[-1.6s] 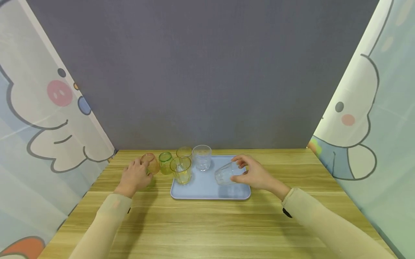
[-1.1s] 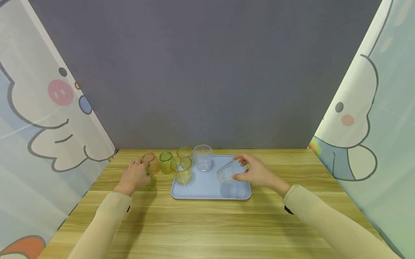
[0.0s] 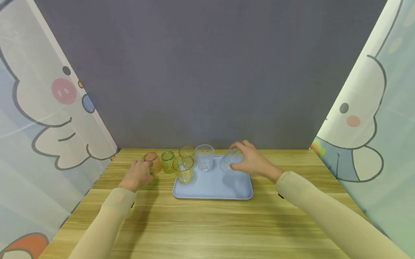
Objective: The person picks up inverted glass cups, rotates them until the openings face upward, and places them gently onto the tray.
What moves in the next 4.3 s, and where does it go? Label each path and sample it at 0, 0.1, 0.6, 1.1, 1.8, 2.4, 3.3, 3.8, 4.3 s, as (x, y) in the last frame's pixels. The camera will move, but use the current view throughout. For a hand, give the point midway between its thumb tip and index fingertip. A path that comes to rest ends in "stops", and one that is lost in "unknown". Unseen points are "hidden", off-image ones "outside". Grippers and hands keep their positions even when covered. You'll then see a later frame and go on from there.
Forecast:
clear glass cup: (231, 160) (230, 158) (229, 150) (228, 147) (229, 152) (227, 157) (222, 159) stops
right hand: (230, 159) (229, 158) (227, 148) (227, 146) (226, 150) (224, 156) (219, 155) (219, 155) (221, 158)

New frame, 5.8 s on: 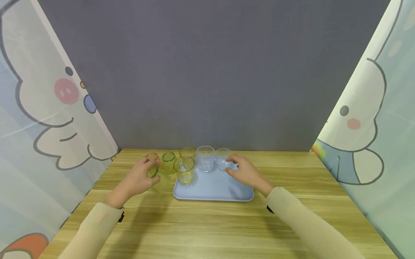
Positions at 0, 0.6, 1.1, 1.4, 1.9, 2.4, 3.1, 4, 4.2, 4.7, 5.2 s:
green glass cup: (158, 179) (165, 179) (175, 181) (180, 181) (185, 180) (191, 177) (201, 178) (210, 180) (212, 179) stops
left hand: (156, 175) (163, 175) (167, 175) (170, 175) (175, 175) (181, 172) (192, 174) (202, 175) (204, 174) stops
right hand: (225, 167) (230, 171) (229, 174) (229, 175) (226, 176) stops

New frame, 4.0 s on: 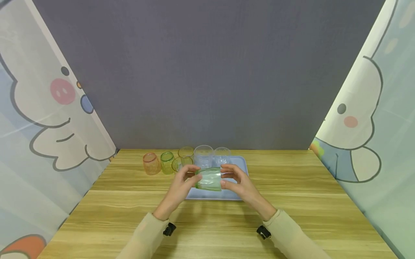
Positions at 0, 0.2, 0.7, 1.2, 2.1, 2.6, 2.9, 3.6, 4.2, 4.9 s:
green glass cup: (208, 179) (211, 179) (213, 179) (213, 178) (217, 174) (218, 171) (220, 170) (223, 169) stops
left hand: (200, 174) (202, 174) (204, 174) (203, 172) (196, 164) (185, 159) (182, 157) (176, 151) (172, 149) (168, 153)
right hand: (220, 176) (221, 176) (222, 177) (223, 175) (227, 171) (228, 168) (230, 167) stops

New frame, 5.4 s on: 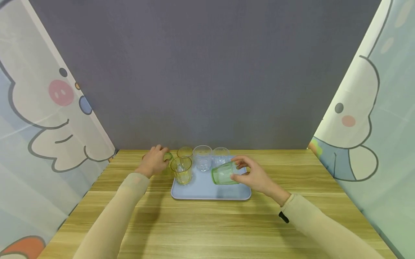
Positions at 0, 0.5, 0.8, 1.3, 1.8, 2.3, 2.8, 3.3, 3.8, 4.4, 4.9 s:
green glass cup: (225, 173) (226, 176) (228, 178) (229, 177) (234, 175) (235, 173) (236, 172) (238, 167) (238, 162) (238, 157) (238, 153)
right hand: (231, 171) (230, 174) (231, 176) (232, 175) (236, 174) (236, 172) (236, 170) (237, 166) (237, 163) (236, 157) (236, 153)

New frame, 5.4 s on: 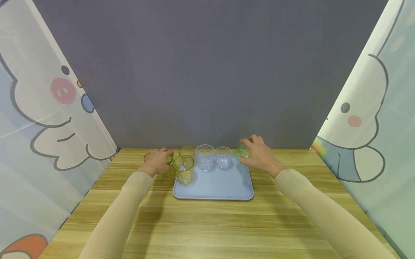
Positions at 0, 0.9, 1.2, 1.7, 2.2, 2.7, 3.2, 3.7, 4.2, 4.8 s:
right hand: (241, 152) (240, 154) (240, 154) (239, 155) (237, 154) (236, 155) (238, 155) (239, 157) (238, 161) (237, 167)

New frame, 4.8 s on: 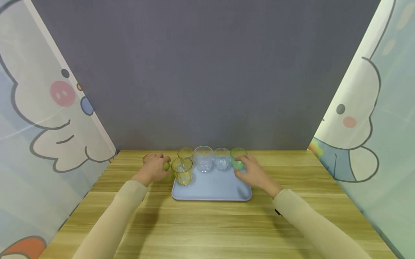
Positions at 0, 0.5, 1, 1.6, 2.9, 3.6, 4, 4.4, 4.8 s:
green glass cup: (167, 169) (165, 172) (164, 176) (165, 180) (181, 184) (190, 182) (194, 181) (198, 180) (201, 181)
left hand: (167, 168) (164, 169) (160, 172) (160, 175) (171, 180) (179, 179) (184, 178) (188, 177) (191, 177)
right hand: (235, 168) (234, 171) (234, 172) (235, 173) (233, 178) (232, 178) (233, 178) (229, 177) (227, 176)

